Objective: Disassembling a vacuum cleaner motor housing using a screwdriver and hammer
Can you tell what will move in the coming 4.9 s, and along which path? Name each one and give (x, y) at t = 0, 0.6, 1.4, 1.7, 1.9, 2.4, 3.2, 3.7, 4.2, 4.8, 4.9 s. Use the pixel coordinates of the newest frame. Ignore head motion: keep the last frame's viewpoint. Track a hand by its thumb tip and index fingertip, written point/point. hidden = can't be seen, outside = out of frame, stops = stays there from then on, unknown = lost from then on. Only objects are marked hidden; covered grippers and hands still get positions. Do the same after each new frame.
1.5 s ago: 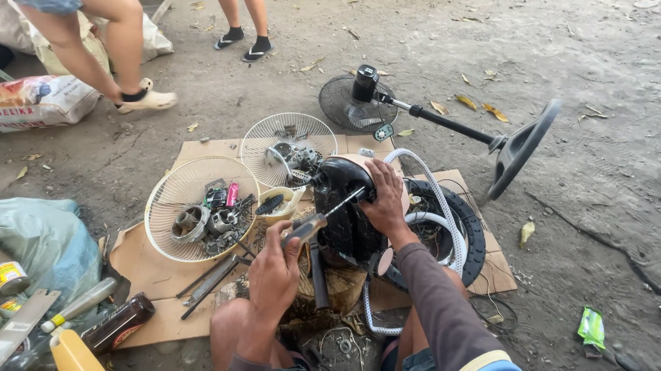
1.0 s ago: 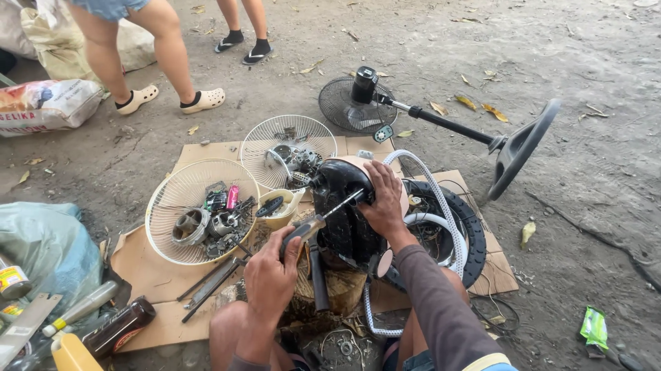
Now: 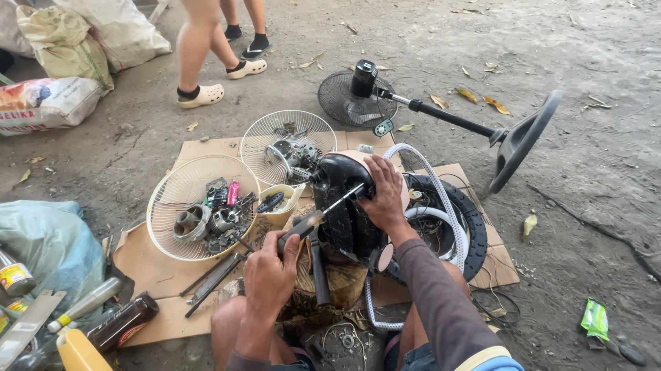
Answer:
left hand: (296, 238)/(288, 238) (300, 239)/(286, 224) (299, 242)/(294, 222) (299, 238)/(290, 231) (298, 241)/(292, 221) (296, 235)/(288, 231) (293, 237)/(299, 224) (299, 235)/(290, 215) (291, 227)/(288, 215) (299, 236)/(292, 218) (299, 239)/(293, 219)

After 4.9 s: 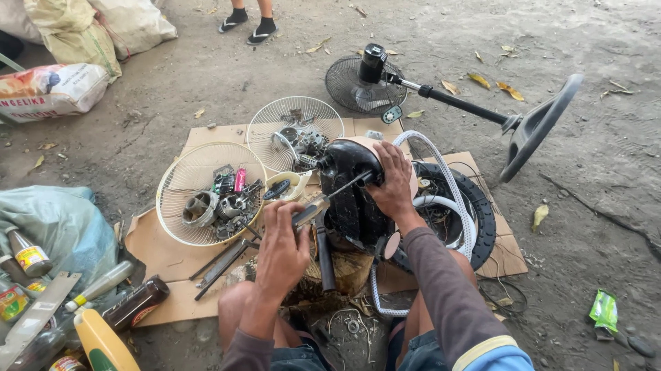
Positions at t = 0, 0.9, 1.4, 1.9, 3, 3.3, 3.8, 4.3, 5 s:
left hand: (305, 223)/(300, 204) (300, 208)/(294, 204) (296, 208)/(294, 206) (294, 209)/(293, 206) (304, 219)/(297, 201) (297, 208)/(298, 202) (306, 211)/(297, 205) (294, 205)/(298, 215) (303, 213)/(297, 217)

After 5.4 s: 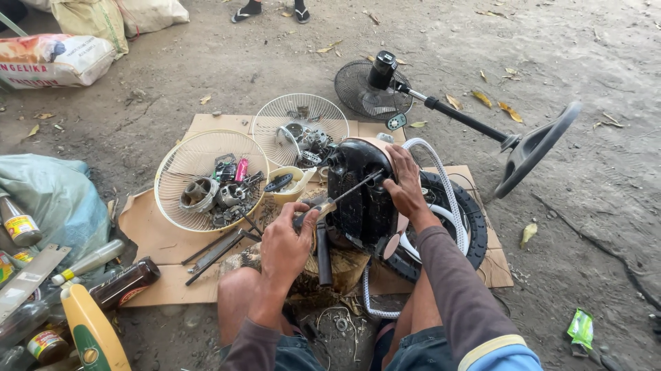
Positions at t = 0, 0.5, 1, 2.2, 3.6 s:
long screwdriver: (335, 202) (331, 204) (339, 209) (330, 199) (365, 262)
black and pink vacuum cleaner housing: (366, 195) (365, 193) (366, 194) (372, 195) (385, 196)
left hand: (318, 210)/(308, 212) (311, 215)/(310, 217) (316, 224)/(321, 220) (315, 222)/(321, 216) (350, 262)/(348, 262)
right hand: (381, 183)/(384, 146) (384, 175)/(384, 144) (409, 150)/(390, 150) (402, 142)/(401, 149) (404, 174)/(400, 137)

